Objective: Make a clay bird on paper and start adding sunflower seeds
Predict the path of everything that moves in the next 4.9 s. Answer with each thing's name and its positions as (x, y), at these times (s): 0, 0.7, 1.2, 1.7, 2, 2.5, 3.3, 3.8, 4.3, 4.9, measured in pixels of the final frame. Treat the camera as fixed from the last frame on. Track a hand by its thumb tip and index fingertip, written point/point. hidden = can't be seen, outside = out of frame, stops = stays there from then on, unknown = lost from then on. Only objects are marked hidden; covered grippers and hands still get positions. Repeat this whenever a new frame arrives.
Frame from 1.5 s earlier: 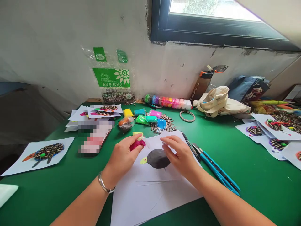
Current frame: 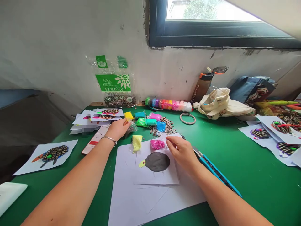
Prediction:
orange clay packet: (128, 124) (148, 148) (147, 148) (149, 152) (149, 152) (147, 154) (147, 155) (148, 155) (145, 152) (132, 140)
left hand: (129, 124)/(129, 122) (149, 150)/(150, 135) (149, 156)/(152, 147) (149, 157)/(153, 154) (149, 155)/(153, 152) (153, 157)/(154, 159) (153, 157)/(155, 158) (154, 159)/(155, 159) (151, 154)/(152, 155) (138, 143)/(136, 133)
right hand: (168, 141)/(164, 140) (160, 150)/(156, 149) (159, 153)/(155, 148) (159, 155)/(158, 152) (157, 156)/(154, 154) (158, 156)/(157, 157) (157, 159)/(159, 164) (155, 159)/(163, 160) (164, 144)/(165, 150) (163, 145)/(164, 145)

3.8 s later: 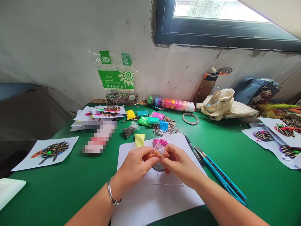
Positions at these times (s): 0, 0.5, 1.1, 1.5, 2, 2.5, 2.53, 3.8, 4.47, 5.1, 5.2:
orange clay packet: (154, 153) (151, 150) (136, 137) (132, 142) stops
small orange clay piece: hidden hidden (168, 147) (168, 147) (167, 148) (165, 150) (165, 149) (158, 156) stops
left hand: (158, 157)/(159, 158) (155, 153)/(156, 154) (142, 141)/(139, 131) (146, 147)/(147, 140) (144, 145)/(146, 142) (151, 149)/(155, 152) (152, 149)/(155, 152) (162, 155)/(166, 163) (161, 157)/(163, 163) stops
right hand: (159, 158)/(167, 159) (169, 142)/(170, 149) (168, 144)/(168, 144) (167, 144)/(171, 151) (166, 145)/(169, 157) (164, 149)/(166, 157) (165, 149)/(165, 153) (162, 157)/(155, 159) (162, 159)/(157, 160) stops

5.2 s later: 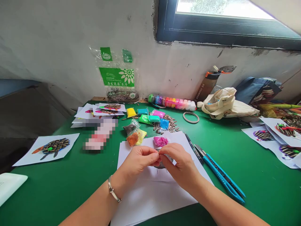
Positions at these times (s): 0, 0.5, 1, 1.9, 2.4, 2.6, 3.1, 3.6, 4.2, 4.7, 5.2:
small orange clay piece: (159, 154) (159, 155) (161, 158) (165, 152) (165, 152) (166, 151) (163, 154) (162, 151) (163, 152) (165, 151) (166, 167)
left hand: (162, 154)/(162, 159) (162, 155)/(161, 160) (163, 158)/(162, 162) (160, 152)/(155, 155) (160, 151)/(156, 155) (153, 145)/(150, 148) (151, 144)/(146, 152) (155, 146)/(151, 154) (157, 146)/(154, 156) (156, 145)/(153, 155) (157, 148)/(154, 156)
right hand: (162, 155)/(159, 159) (162, 156)/(161, 163) (164, 158)/(162, 165) (166, 151)/(169, 159) (166, 151)/(166, 159) (167, 150)/(166, 153) (165, 152)/(167, 160) (165, 152)/(161, 154) (165, 152)/(163, 158) (165, 152)/(165, 157) (169, 168)/(165, 172)

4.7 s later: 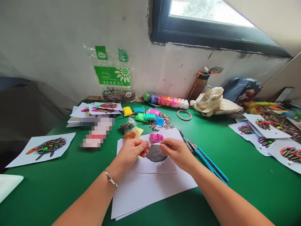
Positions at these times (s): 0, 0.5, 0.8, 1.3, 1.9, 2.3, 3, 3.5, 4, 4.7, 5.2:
small orange clay piece: (160, 146) (162, 161) (163, 164) (163, 164) (164, 163) (164, 163) (163, 164) stops
right hand: (161, 147)/(160, 152) (165, 161)/(161, 165) (168, 165)/(163, 169) (169, 164)/(166, 169) (168, 162)/(165, 167) (169, 164)/(162, 166) (169, 169)/(160, 163) (170, 171)/(160, 164) (169, 168)/(161, 164) (169, 169)/(161, 168) (169, 170)/(160, 166)

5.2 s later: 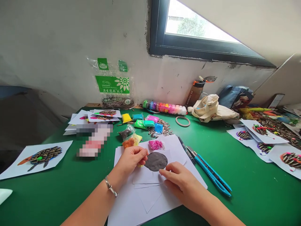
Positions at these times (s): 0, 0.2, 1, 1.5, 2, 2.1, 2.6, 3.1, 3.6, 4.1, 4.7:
right hand: (169, 179)/(159, 175) (167, 178)/(160, 179) (169, 178)/(160, 173) (168, 179)/(160, 177) (168, 178)/(160, 177) (169, 179)/(160, 177) (170, 182)/(160, 178) (170, 180)/(161, 175) (169, 180)/(161, 177) (168, 180)/(161, 177) (171, 183)/(164, 179)

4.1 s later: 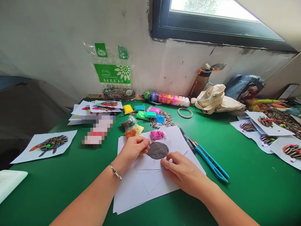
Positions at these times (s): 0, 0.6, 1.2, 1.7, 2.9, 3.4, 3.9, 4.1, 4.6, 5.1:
left hand: (153, 140)/(150, 146) (154, 140)/(151, 146) (154, 140)/(151, 146) (153, 138)/(151, 145) (158, 143)/(157, 151) (158, 143)/(157, 153) (150, 134)/(149, 142) (148, 134)/(148, 142) (148, 137)/(148, 144) (148, 137)/(148, 145)
right hand: (168, 167)/(161, 164) (171, 170)/(165, 166) (171, 171)/(162, 164) (172, 160)/(164, 155) (156, 147)/(152, 148) (157, 147)/(152, 149) (160, 150)/(158, 155) (160, 157)/(155, 161) (158, 158)/(155, 162) (160, 161)/(153, 161)

